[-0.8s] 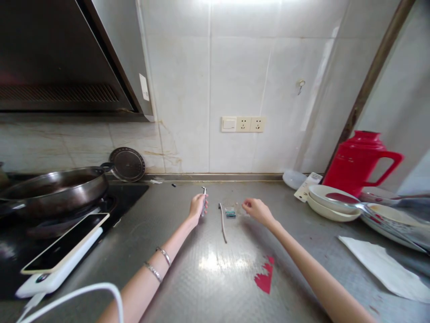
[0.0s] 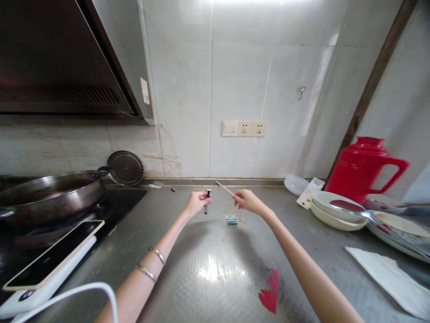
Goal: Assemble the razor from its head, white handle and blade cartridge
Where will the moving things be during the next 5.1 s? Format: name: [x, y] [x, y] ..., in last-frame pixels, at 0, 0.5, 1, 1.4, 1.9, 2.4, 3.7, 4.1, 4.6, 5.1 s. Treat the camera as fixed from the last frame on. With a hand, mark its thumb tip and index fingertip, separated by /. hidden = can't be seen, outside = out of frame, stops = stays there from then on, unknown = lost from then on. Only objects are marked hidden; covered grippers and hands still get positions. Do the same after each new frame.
left hand: [213, 200]/[212, 197] [215, 201]/[216, 199] [217, 202]/[218, 201] stops
right hand: [233, 198]/[232, 205] [237, 195]/[232, 192] stops

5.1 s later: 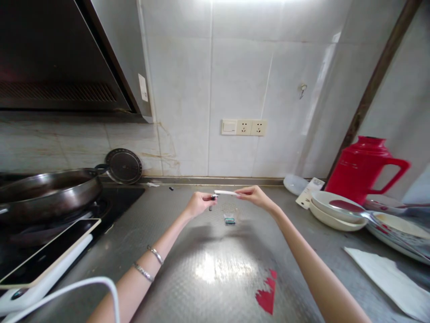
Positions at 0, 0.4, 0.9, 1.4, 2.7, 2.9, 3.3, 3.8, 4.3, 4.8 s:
black and silver razor handle: [212, 200] [211, 200] [204, 192] [205, 187] [211, 190] [212, 191] [211, 190] [206, 186] [209, 184] [216, 189]
white toothbrush: [235, 194] [236, 186] [227, 190] [225, 203] [222, 205] [222, 205] [221, 206] [245, 166] [232, 181] [231, 183]
left hand: [217, 203]/[218, 202] [216, 202]/[216, 201] [209, 190]/[211, 194] [208, 189]/[208, 193] [218, 194]/[216, 195] [218, 194]/[216, 195] [218, 192]/[216, 194] [210, 182]/[214, 181] [213, 185]/[214, 191] [218, 190]/[220, 200]
right hand: [238, 197]/[232, 193] [239, 190]/[236, 186] [226, 195]/[223, 188] [226, 206]/[223, 198] [220, 206]/[220, 201] [220, 207]/[219, 201] [218, 209]/[216, 202] [248, 168]/[236, 171] [234, 178]/[241, 193] [233, 182]/[239, 196]

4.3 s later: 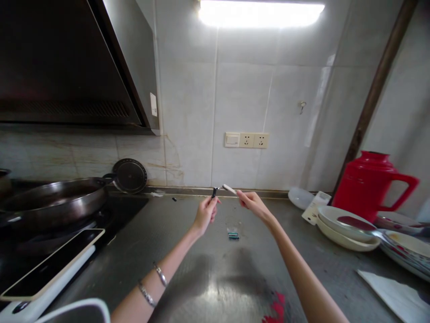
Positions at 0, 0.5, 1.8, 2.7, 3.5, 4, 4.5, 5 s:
black and silver razor handle: [213, 196] [221, 202] [220, 203] [218, 212] [218, 213] [217, 204] stops
white toothbrush: [236, 194] [235, 196] [241, 197] [238, 204] [240, 207] [238, 194] [232, 217] [228, 217]
left hand: [218, 198]/[219, 204] [223, 203]/[224, 213] [221, 202]/[217, 216] [227, 212]/[216, 223] [228, 212]/[216, 224] [225, 204]/[218, 216] stops
right hand: [238, 191]/[245, 207] [237, 195]/[243, 210] [240, 195]/[245, 208] [240, 206]/[248, 217] [243, 208]/[251, 217] [242, 197]/[238, 203] [231, 221]/[229, 229] [228, 219]/[229, 230]

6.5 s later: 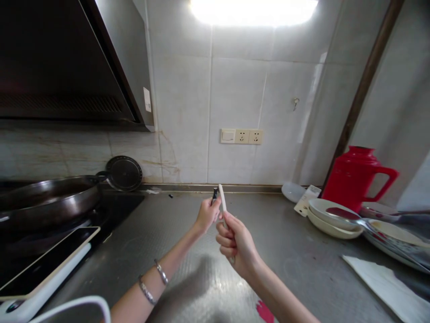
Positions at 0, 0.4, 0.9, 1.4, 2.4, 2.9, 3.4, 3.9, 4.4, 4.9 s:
black and silver razor handle: [214, 196] [202, 193] [211, 195] [213, 197] [215, 198] [214, 197] [214, 199] [214, 197] [215, 203] [206, 194]
white toothbrush: [224, 210] [233, 187] [229, 188] [229, 190] [231, 191] [231, 191] [230, 191] [240, 188] [236, 192] [243, 191]
left hand: [221, 197]/[216, 209] [212, 191]/[206, 199] [216, 193]/[216, 200] [218, 195]/[216, 205] [221, 197]/[218, 207] [219, 197]/[216, 207] [220, 197]/[217, 207] [219, 197]/[215, 207] [221, 204]/[218, 212] [212, 195]/[209, 204]
right hand: [225, 213]/[224, 224] [235, 190]/[229, 192] [229, 188]/[233, 194] [230, 190]/[237, 198] [231, 191]/[236, 196] [231, 190]/[235, 195] [231, 190]/[235, 195] [241, 188]/[245, 195] [237, 192]/[241, 200] [244, 190]/[247, 197]

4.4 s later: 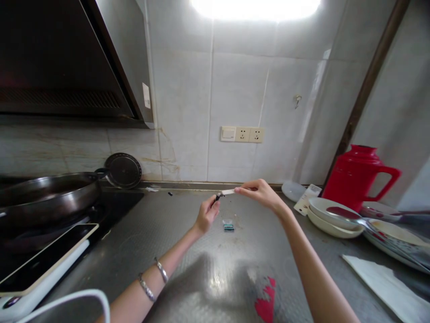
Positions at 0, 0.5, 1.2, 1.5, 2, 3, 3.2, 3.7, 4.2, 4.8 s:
black and silver razor handle: [215, 201] [206, 192] [203, 186] [204, 187] [205, 188] [208, 196] [208, 196] [208, 196] [207, 194] [204, 193]
white toothbrush: [236, 190] [243, 189] [228, 229] [223, 249] [220, 247] stops
black and teal blade cartridge: [228, 226] [228, 226] [228, 226] [228, 226] [228, 226] [228, 226] [228, 226] [229, 225] [225, 213] [221, 201]
left hand: [220, 202]/[217, 209] [211, 192]/[208, 202] [208, 186]/[205, 196] [209, 187]/[207, 197] [210, 189]/[208, 198] [212, 197]/[210, 206] [212, 197]/[211, 206] [212, 196]/[210, 205] [211, 195]/[209, 204] [208, 193]/[210, 197]
right hand: [237, 189]/[241, 198] [244, 188]/[247, 195] [228, 218]/[231, 228] [223, 233]/[224, 237] [220, 234]/[222, 237] [232, 225]/[229, 227] [232, 226]/[229, 226] [233, 224]/[230, 226] [227, 216]/[227, 217] [222, 206]/[221, 204]

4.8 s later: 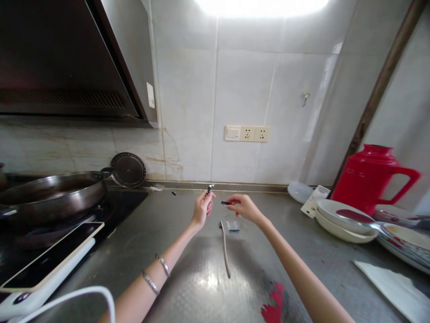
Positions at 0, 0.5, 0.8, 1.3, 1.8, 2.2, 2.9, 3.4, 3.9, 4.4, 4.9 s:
black and silver razor handle: [208, 193] [214, 196] [223, 207] [222, 204] [222, 203] [221, 203] [222, 203] [223, 203] [221, 201] [219, 194] [218, 197]
black and teal blade cartridge: [226, 203] [223, 187] [223, 185] [222, 186] [222, 187] [222, 187] [224, 185] [225, 186] [224, 183] [221, 177] [218, 175]
left hand: [212, 193]/[214, 198] [220, 199]/[219, 196] [230, 212]/[224, 207] [230, 209]/[223, 204] [229, 206]/[223, 203] [229, 205]/[222, 203] [229, 203]/[224, 202] [229, 203]/[224, 202] [228, 201]/[225, 200] [223, 193]/[225, 189] [219, 189]/[226, 187]
right hand: [227, 207]/[225, 205] [224, 191]/[221, 186] [227, 188]/[223, 183] [227, 188]/[223, 182] [228, 188]/[224, 182] [229, 187]/[225, 182] [229, 187]/[227, 183] [229, 188]/[228, 184] [231, 186]/[227, 180] [234, 184]/[230, 186] [219, 199]/[219, 206]

